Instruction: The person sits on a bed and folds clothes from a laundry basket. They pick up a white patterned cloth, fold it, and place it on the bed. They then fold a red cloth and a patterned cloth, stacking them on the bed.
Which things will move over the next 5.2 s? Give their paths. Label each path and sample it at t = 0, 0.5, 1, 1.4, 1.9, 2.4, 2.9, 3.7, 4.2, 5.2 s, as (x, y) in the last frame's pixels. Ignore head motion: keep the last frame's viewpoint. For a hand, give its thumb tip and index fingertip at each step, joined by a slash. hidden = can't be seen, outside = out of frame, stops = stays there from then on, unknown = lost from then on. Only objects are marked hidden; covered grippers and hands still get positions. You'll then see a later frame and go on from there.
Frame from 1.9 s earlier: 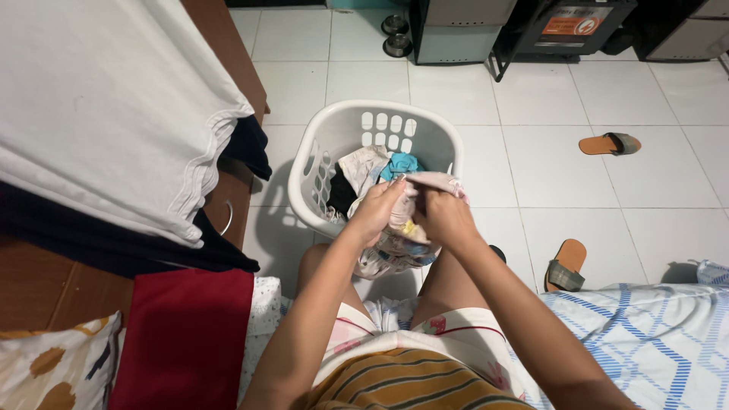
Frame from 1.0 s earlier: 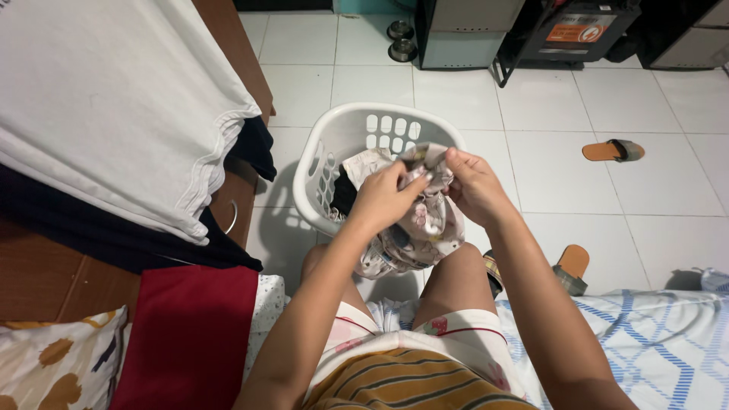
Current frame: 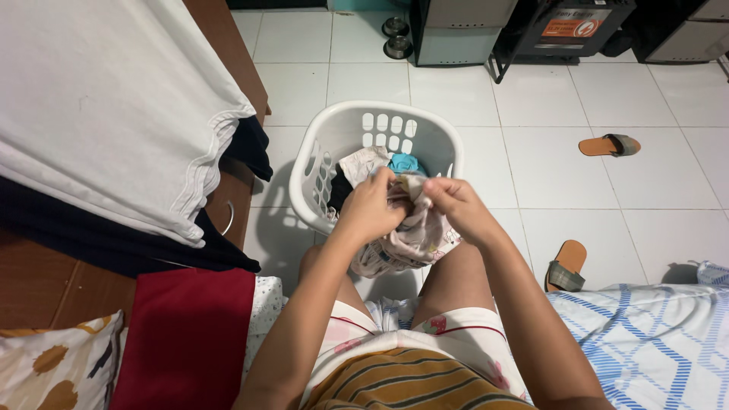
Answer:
pale pink cartoon-print pajama pants: (412, 228) (417, 208) (418, 211) (416, 212) (403, 215) (404, 167) (409, 193) (380, 211) (395, 203) (400, 220)
left hand: (399, 203)/(390, 184) (409, 188)/(418, 185) (388, 191)/(400, 194) (407, 196)/(400, 201) (366, 174)/(378, 183) (369, 93)/(380, 67) (405, 249)/(382, 249) (358, 178)/(383, 173) (332, 183)/(360, 178) (326, 203)/(335, 202)
right hand: (426, 183)/(420, 199) (423, 198)/(426, 187) (450, 200)/(429, 178) (437, 189)/(432, 170) (433, 186)/(442, 170) (413, 241)/(413, 206) (443, 134)/(425, 131) (396, 250)/(395, 228) (483, 190)/(481, 191) (549, 152)/(547, 171)

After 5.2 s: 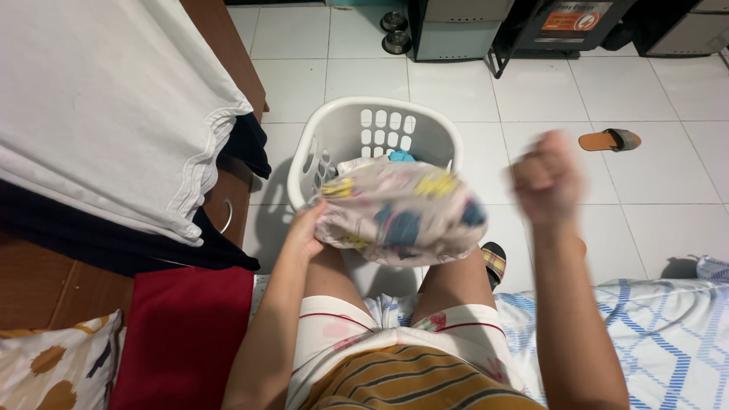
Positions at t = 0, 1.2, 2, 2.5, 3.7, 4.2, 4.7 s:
pale pink cartoon-print pajama pants: (399, 214) (408, 202) (394, 206) (386, 202) (385, 217) (392, 218) (395, 222)
left hand: (324, 198)/(333, 197) (399, 235)/(387, 226) (378, 202)/(370, 207) (369, 172)/(389, 177) (372, 185)/(391, 195) (398, 213)/(396, 215) (390, 233)/(383, 224)
right hand: (547, 143)/(546, 162) (450, 159)/(436, 170) (410, 210)/(405, 207) (410, 200)/(415, 190) (389, 222)/(396, 179) (407, 194)/(404, 178) (413, 190)/(401, 183)

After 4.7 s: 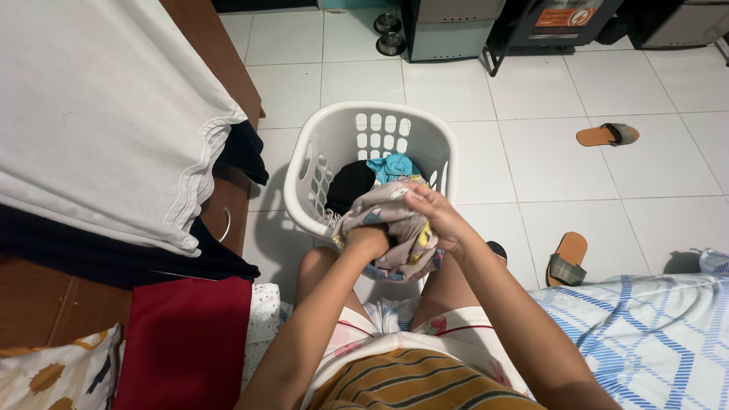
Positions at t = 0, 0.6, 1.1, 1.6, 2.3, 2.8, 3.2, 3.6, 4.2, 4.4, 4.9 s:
left hand: (389, 238)/(382, 229) (388, 201)/(381, 211) (386, 183)/(376, 203) (385, 219)/(365, 191) (392, 186)/(378, 199) (342, 185)/(358, 187) (379, 200)/(385, 206) (349, 188)/(353, 197) (414, 204)/(394, 191) (395, 211)/(379, 212) (348, 196)/(354, 212)
right hand: (409, 195)/(398, 188) (404, 215)/(403, 206) (399, 224)/(399, 212) (407, 180)/(406, 186) (425, 151)/(423, 167) (445, 187)/(450, 192) (389, 217)/(387, 205) (427, 179)/(422, 190) (415, 186)/(411, 194) (416, 203)/(418, 200) (408, 251)/(413, 249)

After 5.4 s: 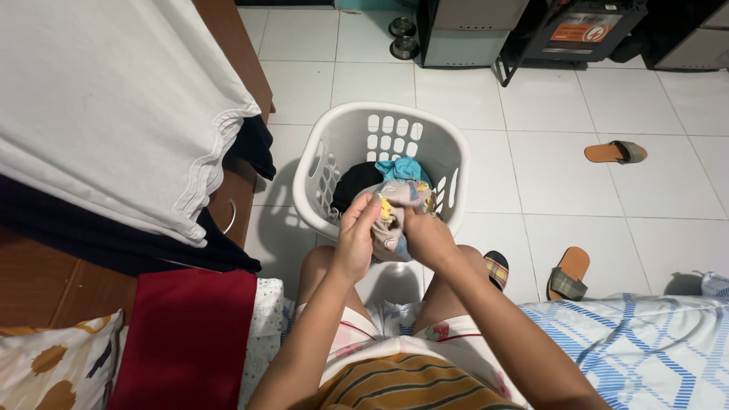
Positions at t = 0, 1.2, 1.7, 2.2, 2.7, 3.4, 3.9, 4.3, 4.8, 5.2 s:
pale pink cartoon-print pajama pants: (394, 219) (414, 215) (418, 197) (425, 186) (410, 142) (391, 182) (404, 227) (391, 216) (375, 190) (363, 203)
left hand: (374, 200)/(388, 207) (407, 202)/(413, 206) (428, 210)/(418, 189) (441, 121)/(451, 147) (384, 232)/(360, 180) (353, 124)/(364, 122) (398, 254)/(378, 198) (377, 201)/(376, 205) (357, 140)/(372, 134) (323, 128)/(334, 124)
right hand: (405, 232)/(403, 215) (443, 185)/(426, 186) (451, 177)/(438, 177) (392, 250)/(383, 223) (509, 76)/(453, 79) (403, 229)/(402, 201) (429, 175)/(420, 184) (412, 240)/(415, 228) (376, 216)/(384, 177) (403, 219)/(382, 178)

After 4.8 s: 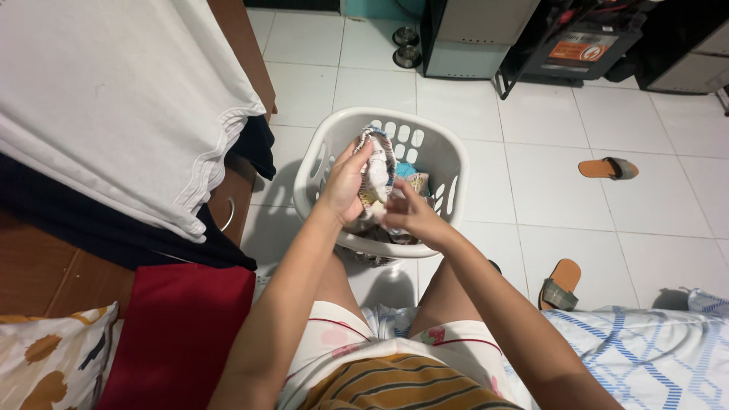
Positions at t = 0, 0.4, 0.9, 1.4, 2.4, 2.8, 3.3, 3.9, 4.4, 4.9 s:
pale pink cartoon-print pajama pants: (382, 191) (370, 203) (386, 169) (399, 210) (400, 207) (401, 131) (412, 121) (456, 145) (441, 133) (467, 72)
left hand: (369, 141)/(382, 136) (335, 128)/(345, 124) (314, 116)/(309, 84) (357, 159)/(385, 136) (333, 162)/(349, 154) (337, 67)/(330, 50) (325, 77)/(325, 63) (370, 16)/(379, 17) (376, 175)/(383, 189) outside
right hand: (381, 216)/(390, 179) (410, 220)/(390, 179) (472, 129)/(482, 92) (475, 214)/(450, 211) (482, 201)/(459, 203) (506, 76)/(514, 68) (498, 96)/(493, 79) (491, 109)/(480, 100) (480, 65)/(474, 55) (632, 14)/outside

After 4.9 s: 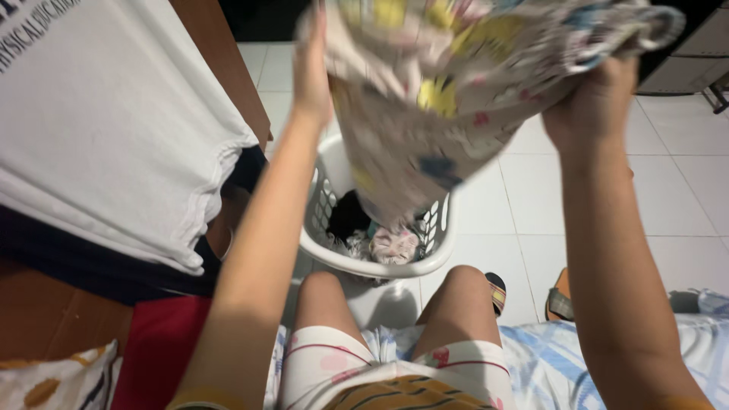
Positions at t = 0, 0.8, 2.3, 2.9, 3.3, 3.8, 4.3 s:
pale pink cartoon-print pajama pants: (439, 97) (421, 180) (459, 167) (439, 136) (436, 140) (401, 163) (393, 158)
left hand: (317, 26)/(338, 17) (357, 140)/(357, 149) (324, 191)/(338, 195) (354, 109)/(355, 122) (330, 49)/(344, 65) (313, 44)/(329, 68) (300, 42)/(315, 62)
right hand: (584, 36)/(589, 13) (527, 92)/(528, 79) (580, 139)/(531, 125) (480, 125)/(449, 120) (525, 109)/(489, 94) (501, 155)/(461, 151) (474, 126)/(460, 122)

